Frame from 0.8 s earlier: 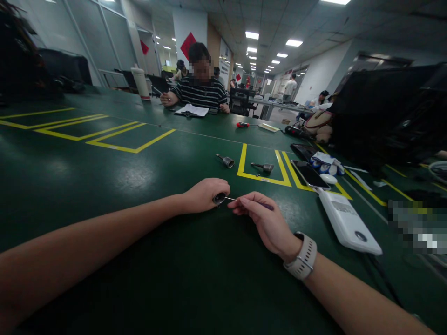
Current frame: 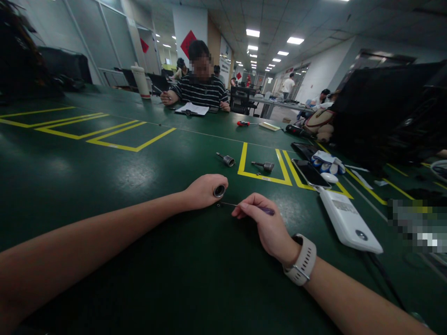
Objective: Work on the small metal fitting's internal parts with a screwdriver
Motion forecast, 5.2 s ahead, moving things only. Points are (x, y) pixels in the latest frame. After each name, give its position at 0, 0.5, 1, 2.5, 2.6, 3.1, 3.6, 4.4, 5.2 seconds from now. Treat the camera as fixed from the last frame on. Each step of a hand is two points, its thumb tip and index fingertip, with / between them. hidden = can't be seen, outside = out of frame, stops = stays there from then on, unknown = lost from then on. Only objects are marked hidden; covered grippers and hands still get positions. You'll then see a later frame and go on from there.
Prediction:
purple-handled screwdriver: (250, 207) (249, 207) (246, 212) (252, 204) (252, 202) (253, 204) (251, 205) (247, 202) (232, 190)
left hand: (222, 192)/(222, 194) (224, 194)/(222, 194) (222, 196)/(223, 199) (225, 197)/(223, 201) (224, 197)/(223, 200) (225, 198)/(223, 201) (221, 196)/(221, 200) (233, 199)/(228, 196) (219, 164)/(218, 164)
right hand: (240, 204)/(238, 209) (236, 206)/(231, 206) (233, 209)/(228, 209) (241, 200)/(238, 204) (243, 198)/(240, 202) (240, 203)/(236, 206) (244, 201)/(243, 207) (236, 203)/(231, 197) (232, 195)/(225, 195)

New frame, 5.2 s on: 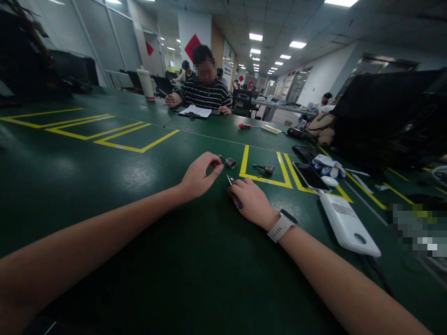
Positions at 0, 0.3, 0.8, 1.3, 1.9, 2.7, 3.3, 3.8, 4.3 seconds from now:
purple-handled screwdriver: (234, 192) (242, 191) (254, 192) (269, 190) (271, 192) (274, 188) (239, 212) (218, 224) (212, 156)
left hand: (223, 167)/(221, 167) (224, 175)/(223, 175) (227, 183)/(225, 182) (229, 176)/(228, 173) (231, 160)/(233, 156) (241, 164)/(243, 158) (215, 211)/(228, 203) (199, 191)/(209, 181) (225, 255)/(230, 235)
right hand: (234, 197)/(228, 196) (241, 196)/(235, 196) (252, 196)/(245, 195) (267, 194)/(261, 192) (270, 194)/(263, 190) (270, 193)/(264, 186) (233, 218)/(223, 211) (209, 228)/(198, 219) (206, 156)/(208, 155)

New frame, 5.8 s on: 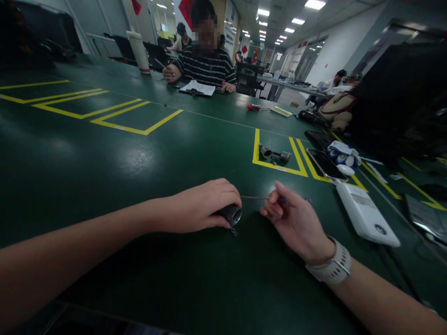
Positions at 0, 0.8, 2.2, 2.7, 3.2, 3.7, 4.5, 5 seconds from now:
purple-handled screwdriver: (277, 199) (272, 222) (263, 243) (262, 245) (261, 246) (261, 245) (277, 219) (276, 218)
dark cylindrical metal fitting: (231, 213) (220, 184) (229, 199) (229, 199) (229, 200) (230, 201) (221, 189) (230, 178)
left hand: (231, 226)/(241, 216) (222, 198)/(228, 185) (235, 202)/(240, 194) (235, 202)/(242, 190) (234, 201)/(242, 191) (234, 205)/(242, 191) (230, 191)/(233, 180) (233, 180)/(235, 171)
right hand: (278, 180)/(276, 198) (263, 205)/(269, 232) (249, 240)/(243, 245) (248, 241)/(242, 246) (248, 241)/(243, 248) (247, 238)/(243, 247) (271, 206)/(267, 227) (262, 205)/(263, 227)

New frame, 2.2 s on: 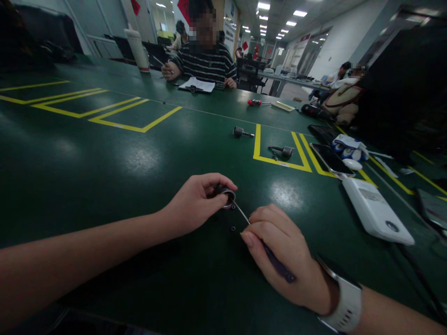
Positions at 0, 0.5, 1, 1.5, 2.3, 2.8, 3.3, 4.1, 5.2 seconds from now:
purple-handled screwdriver: (263, 242) (261, 245) (260, 246) (260, 244) (278, 216) (277, 215) (283, 204) (274, 254) (266, 263)
dark cylindrical metal fitting: (226, 195) (227, 196) (227, 196) (227, 197) (218, 184) (226, 173) (229, 193) (232, 202) (233, 205)
tiny metal ring: (233, 207) (233, 207) (233, 207) (233, 207) (233, 207) (239, 211) (253, 221) hidden hidden
left hand: (233, 198)/(238, 190) (232, 198)/(241, 186) (231, 198)/(240, 186) (232, 201)/(240, 187) (227, 187)/(230, 175) (229, 174)/(232, 165) (236, 199)/(241, 183) (239, 207)/(244, 193) (237, 206)/(246, 194)
right hand: (247, 239)/(241, 244) (246, 240)/(239, 246) (245, 240)/(241, 248) (244, 237)/(240, 247) (271, 202)/(267, 224) (261, 201)/(263, 225) (268, 193)/(275, 213) (264, 243)/(252, 257) (250, 248)/(253, 270)

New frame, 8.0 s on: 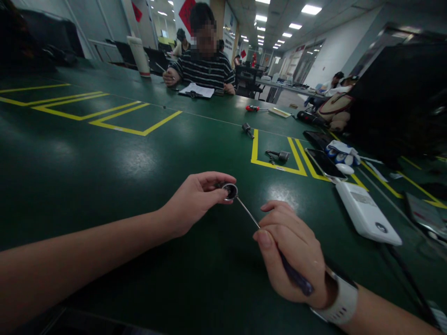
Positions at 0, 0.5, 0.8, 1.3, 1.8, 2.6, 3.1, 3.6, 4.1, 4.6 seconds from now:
purple-handled screwdriver: (271, 243) (262, 240) (261, 244) (276, 200) (265, 185) (260, 184) (262, 192) stops
dark cylindrical metal fitting: (228, 191) (230, 200) (228, 201) (220, 182) (227, 173) (227, 180) (228, 185) (227, 183) (227, 183) (228, 187)
left hand: (235, 192)/(238, 181) (236, 199)/(244, 190) (234, 198)/(242, 191) (224, 191)/(227, 175) (238, 180)/(231, 171) (230, 179)/(233, 182) (231, 183)/(232, 187) stops
right hand: (267, 234)/(255, 247) (254, 230)/(248, 245) (250, 233)/(246, 248) (262, 191)/(267, 196) (259, 181)/(257, 186) (260, 178)/(256, 186) (250, 190)/(249, 200) (256, 183)/(252, 192) (259, 181)/(256, 189) (256, 184)/(254, 193)

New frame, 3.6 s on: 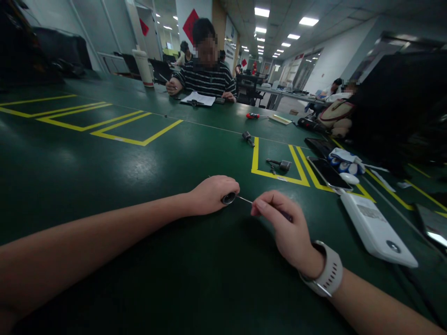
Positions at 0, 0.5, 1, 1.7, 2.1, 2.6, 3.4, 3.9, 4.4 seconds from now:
right hand: (258, 202)/(254, 211) (261, 199)/(258, 208) (258, 202)/(256, 212) (262, 196)/(260, 204) (257, 199)/(254, 206) (252, 205)/(247, 210) (259, 195)/(255, 204) (260, 196)/(257, 205) (262, 199)/(262, 209)

